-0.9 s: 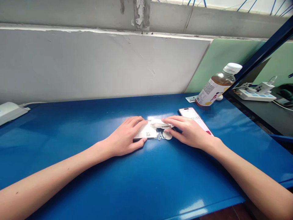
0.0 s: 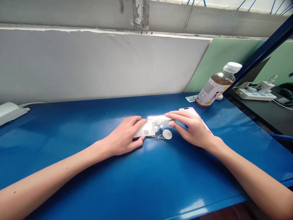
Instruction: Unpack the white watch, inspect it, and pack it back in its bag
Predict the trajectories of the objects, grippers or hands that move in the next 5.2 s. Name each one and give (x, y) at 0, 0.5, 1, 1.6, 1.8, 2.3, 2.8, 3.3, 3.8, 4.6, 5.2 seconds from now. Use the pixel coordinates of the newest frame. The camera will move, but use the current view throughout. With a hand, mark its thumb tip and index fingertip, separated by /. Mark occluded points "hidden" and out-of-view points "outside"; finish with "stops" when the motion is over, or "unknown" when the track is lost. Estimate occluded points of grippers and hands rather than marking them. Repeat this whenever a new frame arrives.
white wristwatch: (163, 120) (161, 122) (158, 127) (167, 124) (168, 121) (165, 120) (164, 126) (160, 131) hidden hidden hidden
clear plastic bag with white card: (145, 129) (146, 130) (144, 131) (146, 129) (146, 129) (145, 128) (144, 127) (150, 135) (148, 129) stops
left hand: (143, 137)/(148, 123) (146, 137)/(149, 122) (150, 137)/(157, 125) (150, 135)/(153, 120) (149, 136)/(149, 120) (147, 136)/(148, 120) (146, 133)/(147, 121) (152, 143)/(152, 128) (150, 136)/(150, 123) (149, 139)/(150, 121) (149, 139)/(150, 122)
right hand: (171, 123)/(164, 117) (170, 127)/(163, 119) (169, 132)/(161, 123) (170, 121)/(166, 122) (171, 117)/(168, 119) (173, 119)/(169, 118) (174, 126)/(168, 125) (165, 135)/(161, 133) (163, 140)/(152, 124) (162, 139)/(155, 123) (159, 139)/(149, 128)

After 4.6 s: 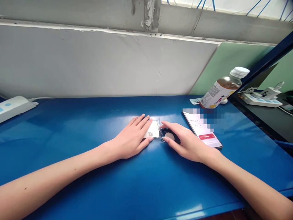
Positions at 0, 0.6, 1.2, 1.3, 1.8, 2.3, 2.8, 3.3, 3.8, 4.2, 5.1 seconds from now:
clear plastic bag with white card: (152, 130) (152, 130) (152, 130) (152, 130) (151, 130) (151, 130) (151, 130) (150, 130) (150, 131) (154, 130) (156, 135)
right hand: (166, 140)/(160, 124) (163, 139)/(153, 127) (162, 141)/(153, 129) (162, 139)/(153, 130) (160, 135)/(153, 132) (161, 133)/(156, 127) (156, 141)/(154, 128) (155, 139)/(153, 128) (168, 129)/(156, 124) (167, 123)/(161, 123) (162, 128)/(158, 115)

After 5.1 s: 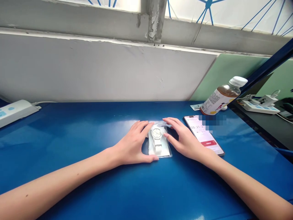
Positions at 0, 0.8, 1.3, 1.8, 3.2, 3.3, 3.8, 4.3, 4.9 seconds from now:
white wristwatch: (157, 137) (157, 135) (156, 135) (156, 135) (157, 134) (157, 133) (159, 130) (158, 132) (156, 132)
clear plastic bag with white card: (159, 141) (157, 139) (157, 139) (157, 139) (157, 137) (157, 137) (157, 134) (154, 135) (154, 134)
left hand: (156, 159)/(155, 124) (153, 159)/(155, 125) (153, 158)/(154, 125) (153, 158)/(155, 125) (153, 153)/(155, 125) (151, 150)/(155, 124) (147, 139)/(152, 126) (150, 146)/(152, 125) (150, 143)/(148, 124)
right hand: (166, 134)/(161, 121) (164, 155)/(160, 124) (164, 155)/(160, 124) (163, 154)/(159, 124) (163, 153)/(160, 124) (163, 150)/(160, 124) (166, 134)/(166, 120) (166, 138)/(162, 125) (166, 143)/(161, 123)

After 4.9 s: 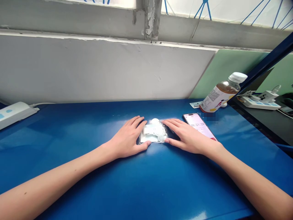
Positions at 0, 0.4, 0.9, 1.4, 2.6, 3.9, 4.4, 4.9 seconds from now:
right hand: (165, 141)/(160, 122) (165, 141)/(161, 122) (165, 142)/(160, 122) (165, 141)/(159, 122) (165, 141)/(159, 122) (164, 140)/(160, 122) (166, 143)/(160, 125) (169, 135)/(161, 132)

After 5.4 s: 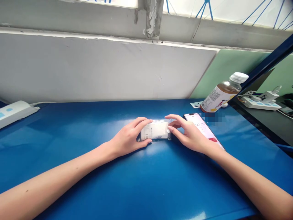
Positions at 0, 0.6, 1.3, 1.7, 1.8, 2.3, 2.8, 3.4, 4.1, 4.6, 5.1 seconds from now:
left hand: (150, 139)/(153, 122) (152, 141)/(151, 124) (153, 141)/(148, 124) (153, 143)/(149, 126) (153, 145)/(150, 126) (153, 144)/(151, 128) (152, 143)/(152, 128) (151, 142)/(152, 127) (149, 143)/(150, 128) (152, 144)/(152, 126) (151, 140)/(153, 127)
right hand: (169, 128)/(164, 120) (167, 141)/(162, 122) (167, 141)/(162, 121) (164, 141)/(162, 122) (163, 140)/(161, 123) (169, 133)/(160, 119) (172, 133)/(158, 122) (169, 130)/(158, 124) (169, 131)/(166, 132) (168, 133)/(163, 130) (167, 137)/(164, 134)

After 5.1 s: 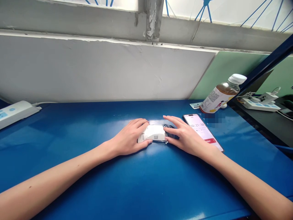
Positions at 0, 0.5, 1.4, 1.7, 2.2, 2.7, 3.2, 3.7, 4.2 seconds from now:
right hand: (166, 137)/(163, 134) (166, 138)/(161, 134) (166, 136)/(161, 133) (167, 134)/(165, 137) (165, 138)/(160, 133) (165, 137)/(160, 134) (166, 136)/(162, 132) (172, 132)/(167, 129) (165, 137)/(161, 130)

